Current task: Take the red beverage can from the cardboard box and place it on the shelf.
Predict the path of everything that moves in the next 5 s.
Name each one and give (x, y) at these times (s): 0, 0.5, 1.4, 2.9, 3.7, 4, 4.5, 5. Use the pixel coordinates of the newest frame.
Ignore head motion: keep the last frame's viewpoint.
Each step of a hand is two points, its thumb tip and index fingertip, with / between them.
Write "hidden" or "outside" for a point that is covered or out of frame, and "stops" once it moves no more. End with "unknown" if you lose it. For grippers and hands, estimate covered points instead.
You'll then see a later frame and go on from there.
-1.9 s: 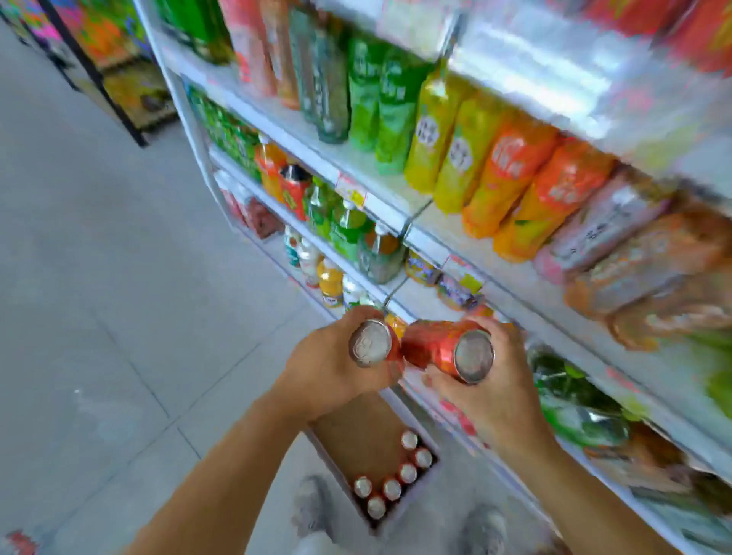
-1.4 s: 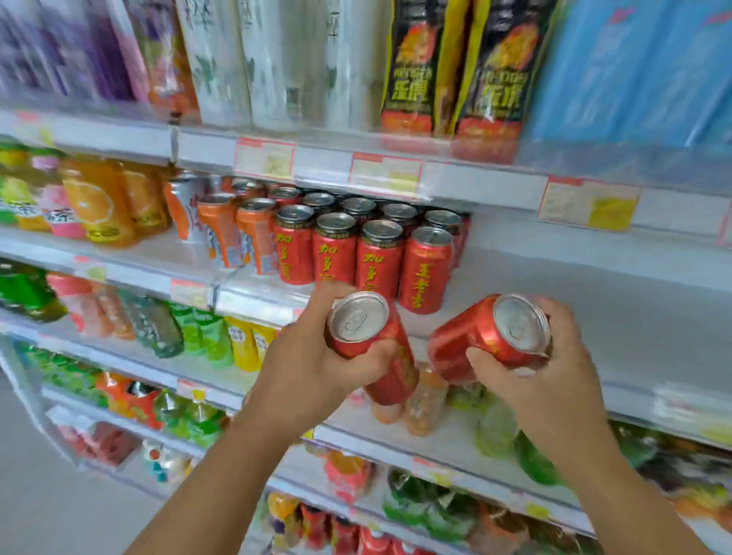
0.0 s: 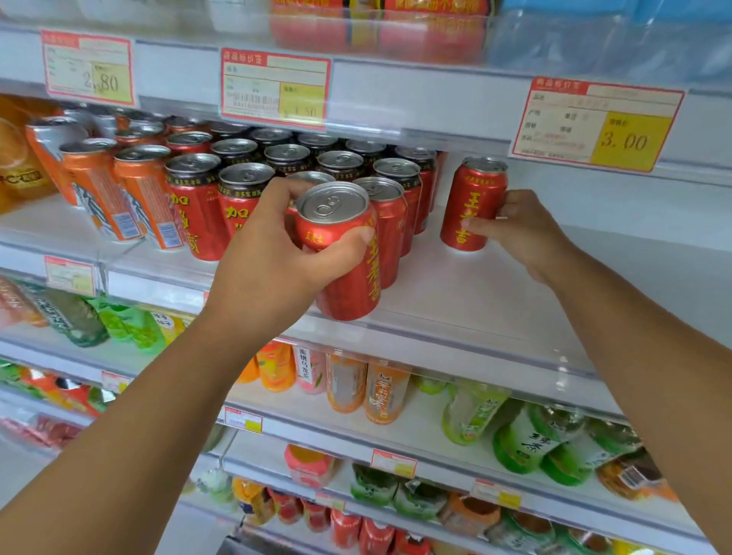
red beverage can: (472, 204) (463, 183) (466, 181) hidden hidden hidden hidden hidden
red beverage can: (340, 249) (349, 255) (495, 230) hidden hidden hidden hidden hidden
red beverage can: outside outside outside outside outside outside outside (226, 529)
red beverage can: outside outside outside outside outside outside outside (124, 546)
left hand: (369, 230)/(334, 197) (371, 239)/(353, 196) (405, 279)/(390, 235) (246, 512)/(249, 486) outside outside outside outside/(113, 529)
right hand: (460, 226)/(486, 204) (455, 192)/(477, 174) (457, 262)/(492, 215) (298, 495)/(280, 487) outside outside outside outside/(242, 494)

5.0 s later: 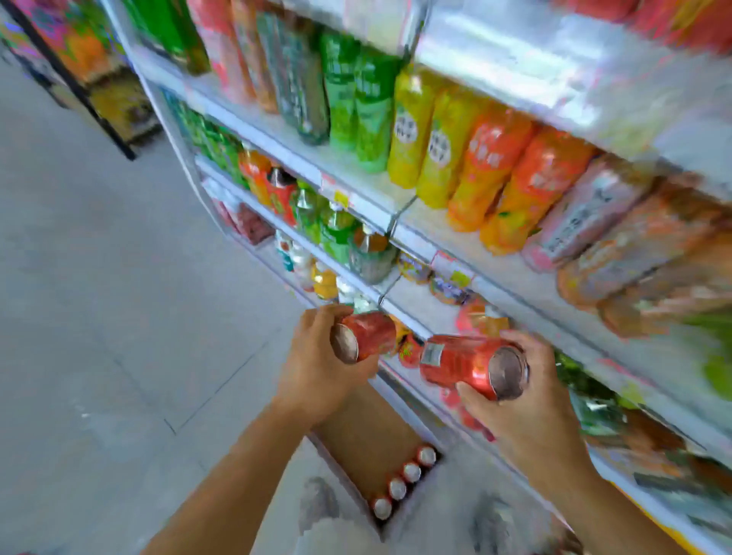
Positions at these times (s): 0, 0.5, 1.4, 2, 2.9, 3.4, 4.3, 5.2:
red beverage can: (472, 365) hidden outside outside stops
red beverage can: (365, 335) hidden hidden hidden outside outside stops
red beverage can: (411, 470) (411, 470) (411, 470) (411, 470) (411, 470) (411, 470) (409, 467) (407, 421)
red beverage can: (396, 488) (396, 488) (396, 488) (396, 488) (396, 488) (396, 488) (397, 484) (369, 439)

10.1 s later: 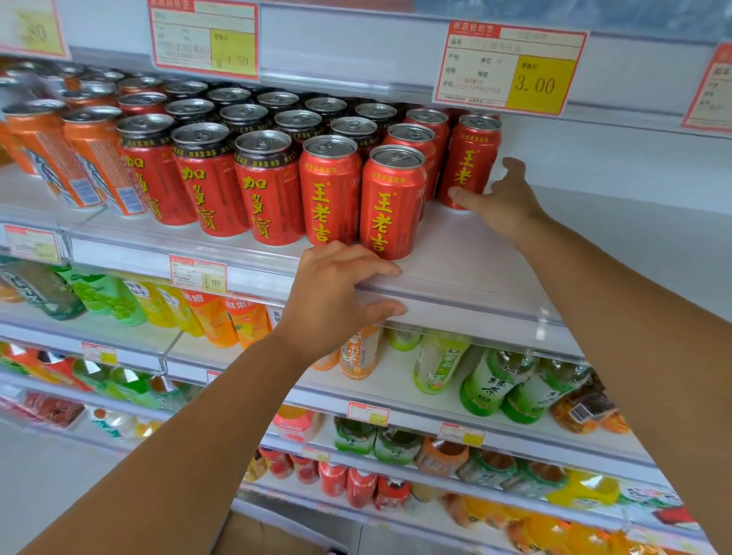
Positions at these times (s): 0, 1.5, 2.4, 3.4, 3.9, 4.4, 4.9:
red beverage can: hidden outside (223, 495) (517, 214) (478, 200) (462, 183) (474, 156)
red beverage can: hidden outside (152, 531) (415, 285) (401, 289) (414, 277) (499, 218)
left hand: (407, 304)/(399, 269) outside (169, 550)/(161, 513) (447, 282)/(409, 227) (437, 287)/(382, 226) (446, 274)/(396, 223) (535, 233)/(445, 168)
right hand: (452, 185)/(500, 159) outside (232, 518)/(234, 469) (501, 225)/(530, 162) (457, 216)/(496, 168) (442, 197)/(478, 169) (455, 265)/(486, 204)

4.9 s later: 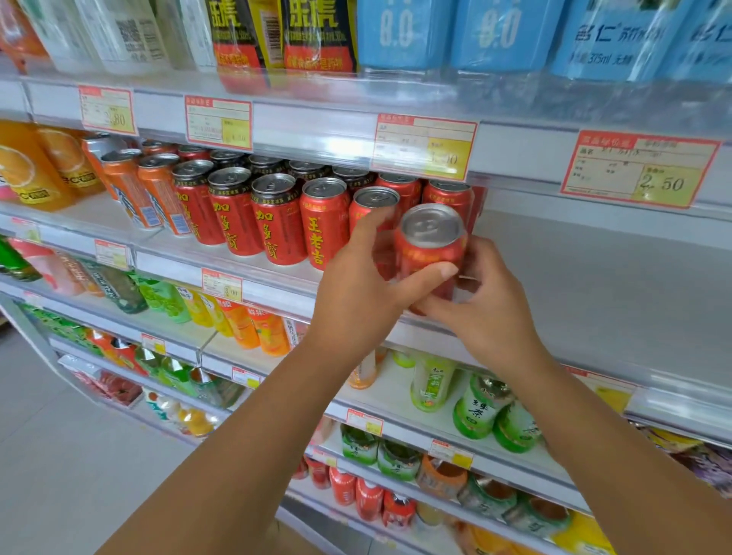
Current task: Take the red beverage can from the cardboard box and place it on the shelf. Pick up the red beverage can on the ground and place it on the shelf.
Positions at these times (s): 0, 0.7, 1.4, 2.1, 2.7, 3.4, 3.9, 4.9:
red beverage can: (429, 256) (431, 253) (441, 237) stops
red beverage can: hidden hidden hidden outside outside outside outside (628, 290)
red beverage can: hidden hidden hidden outside outside outside outside (435, 335)
left hand: (459, 270)/(403, 211) (382, 329)/(360, 294) (383, 377)/(385, 335) outside outside outside outside (465, 333)/(435, 294)
right hand: (405, 292)/(439, 241) (416, 284)/(446, 241) (517, 350)/(538, 319) outside outside outside outside (581, 287)/(621, 230)

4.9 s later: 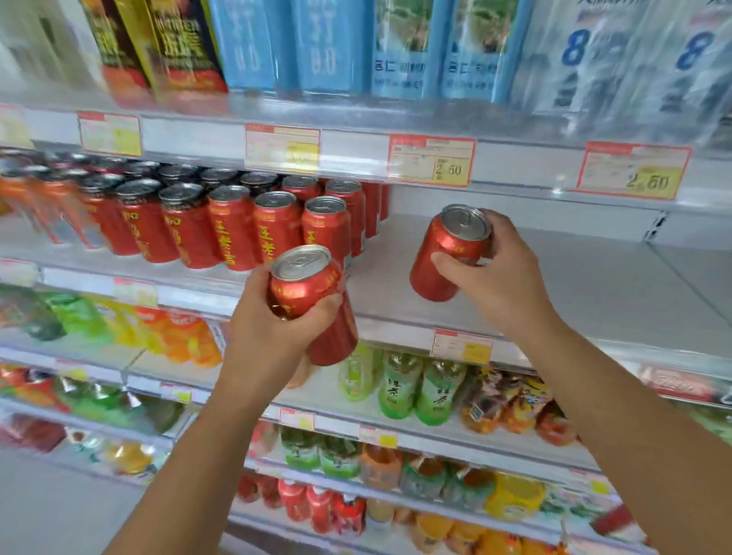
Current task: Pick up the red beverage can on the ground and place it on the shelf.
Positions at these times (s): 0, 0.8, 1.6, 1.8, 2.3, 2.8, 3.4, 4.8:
red beverage can: (451, 253) (421, 241) (407, 206) (406, 199) (406, 197) (406, 197) hidden hidden
red beverage can: (313, 304) (317, 286) (315, 279) (318, 278) (333, 281) (410, 250) (404, 211) hidden
left hand: (339, 301)/(310, 270) (336, 281)/(314, 250) (341, 269)/(312, 239) (341, 266)/(317, 234) (351, 273)/(333, 240) (434, 259)/(405, 216) (386, 322)/(374, 301) outside
right hand: (433, 259)/(460, 214) (409, 276)/(433, 226) (396, 224)/(424, 196) (399, 215)/(425, 197) (400, 207)/(435, 192) (391, 290)/(411, 228) (386, 233)/(418, 205) outside

